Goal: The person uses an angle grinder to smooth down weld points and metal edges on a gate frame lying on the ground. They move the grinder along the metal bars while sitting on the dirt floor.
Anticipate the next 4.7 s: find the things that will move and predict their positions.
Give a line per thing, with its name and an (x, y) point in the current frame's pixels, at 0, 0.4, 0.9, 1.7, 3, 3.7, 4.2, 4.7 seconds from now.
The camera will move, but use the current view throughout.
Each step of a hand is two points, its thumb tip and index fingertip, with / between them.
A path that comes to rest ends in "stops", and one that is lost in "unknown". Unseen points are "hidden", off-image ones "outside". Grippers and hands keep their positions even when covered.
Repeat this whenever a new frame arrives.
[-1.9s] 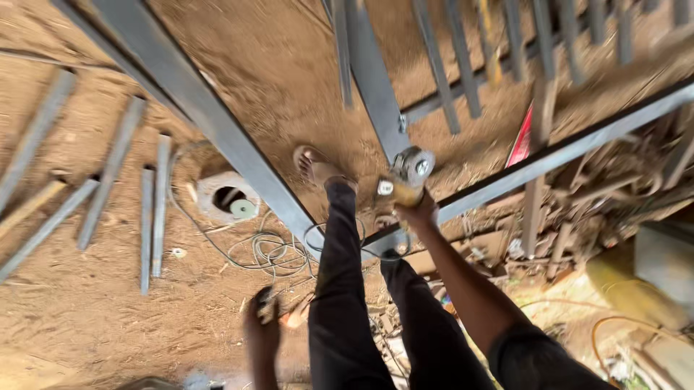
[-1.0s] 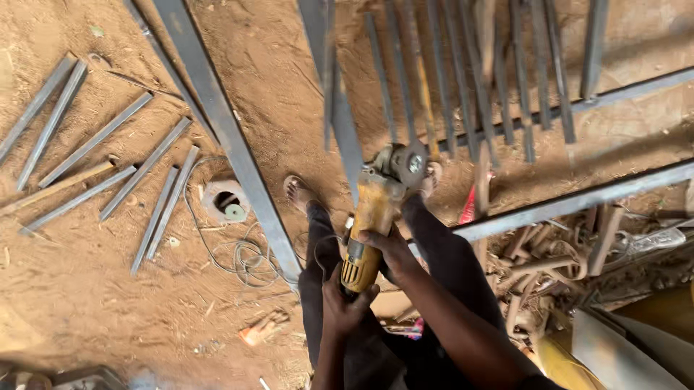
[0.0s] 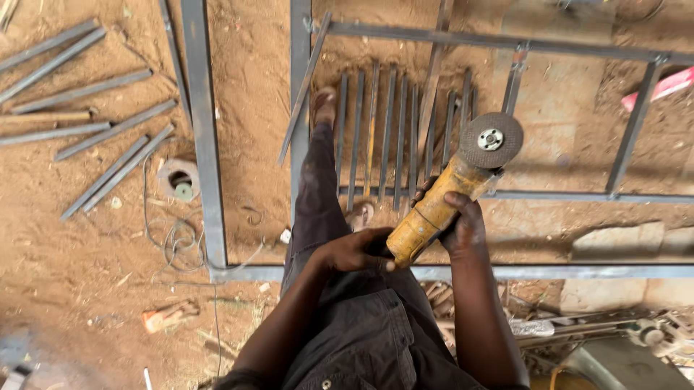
yellow angle grinder: (447, 195) (417, 66) outside outside outside outside outside outside
left hand: (396, 271)/(408, 236) (373, 153)/(382, 130) (411, 55)/(412, 43) outside outside/(397, 2) outside outside outside
right hand: (446, 197)/(436, 177) (412, 48)/(402, 52) outside outside outside outside outside outside

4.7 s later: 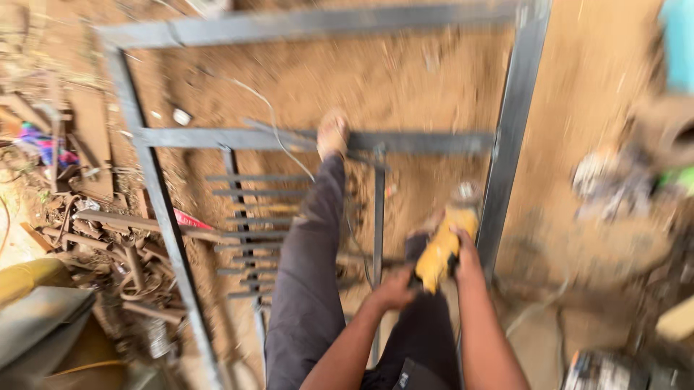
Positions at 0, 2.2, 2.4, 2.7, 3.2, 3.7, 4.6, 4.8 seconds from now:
yellow angle grinder: (447, 241) hidden (467, 306) (495, 308) (487, 307) (491, 306) (476, 307) (476, 308)

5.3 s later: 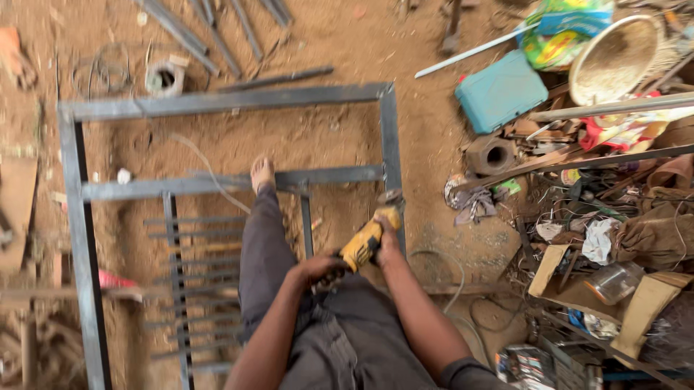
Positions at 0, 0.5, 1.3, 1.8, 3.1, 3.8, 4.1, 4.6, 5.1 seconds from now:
yellow angle grinder: (370, 234) (386, 248) (375, 239) (350, 204) (341, 208) (317, 217) stops
left hand: (348, 268)/(351, 263) (365, 282)/(364, 276) (352, 271)/(353, 271) (335, 247)/(333, 248) (338, 253)/(322, 219) (318, 233)/(301, 221) stops
right hand: (378, 219)/(369, 223) (392, 230)/(382, 234) (381, 222)/(372, 226) (352, 189)/(346, 196) (336, 193)/(340, 194) (306, 223)/(310, 225) (307, 221)/(312, 224) stops

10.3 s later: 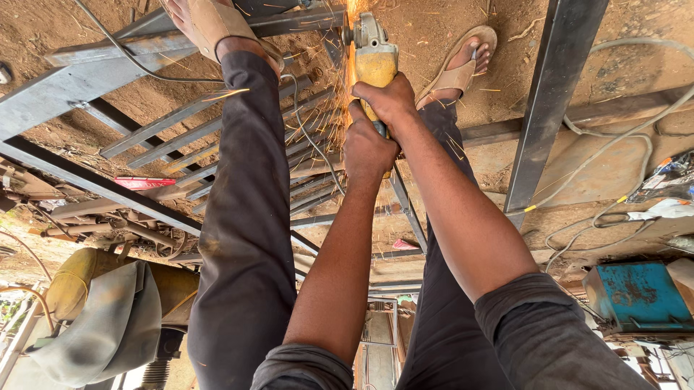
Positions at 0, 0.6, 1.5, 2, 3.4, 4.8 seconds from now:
yellow angle grinder: (374, 74) (374, 72) (377, 70) (375, 53) (375, 56) (384, 72)
left hand: (395, 134)/(357, 112) (394, 129)/(353, 105) (398, 126)/(356, 99) (398, 112)/(359, 95) (398, 114)/(354, 92) (415, 116)/(369, 102)
right hand: (357, 90)/(367, 80) (356, 89)/(367, 82) (361, 87)/(377, 78) (357, 76)/(369, 66) (356, 73)/(377, 63) (366, 89)/(372, 85)

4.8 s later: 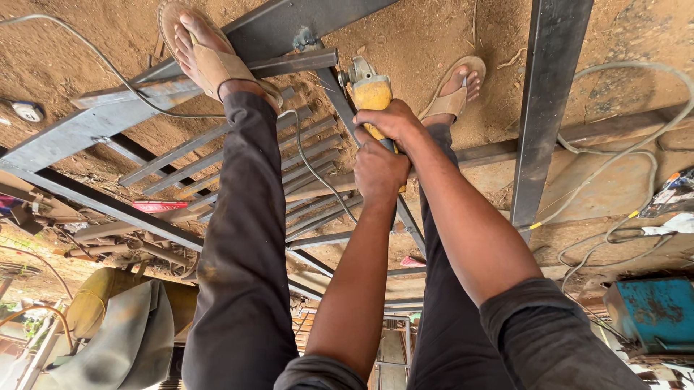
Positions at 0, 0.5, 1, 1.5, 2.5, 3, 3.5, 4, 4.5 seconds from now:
yellow angle grinder: (373, 105) (372, 99) (370, 94) (367, 89) (368, 99) (367, 77) (367, 88) stops
left hand: (402, 145)/(359, 133) (404, 141)/(360, 130) (402, 139)/(360, 125) (399, 135)/(356, 120) (400, 143)/(355, 131) (399, 130)/(358, 116) (398, 139)/(357, 123) (401, 137)/(359, 125) (396, 135)/(356, 120)
right hand: (358, 120)/(365, 116) (358, 117)/(367, 115) (357, 112)/(369, 111) (354, 107)/(366, 108) (353, 117)/(360, 112) (354, 97)/(360, 94) (353, 106)/(362, 107) stops

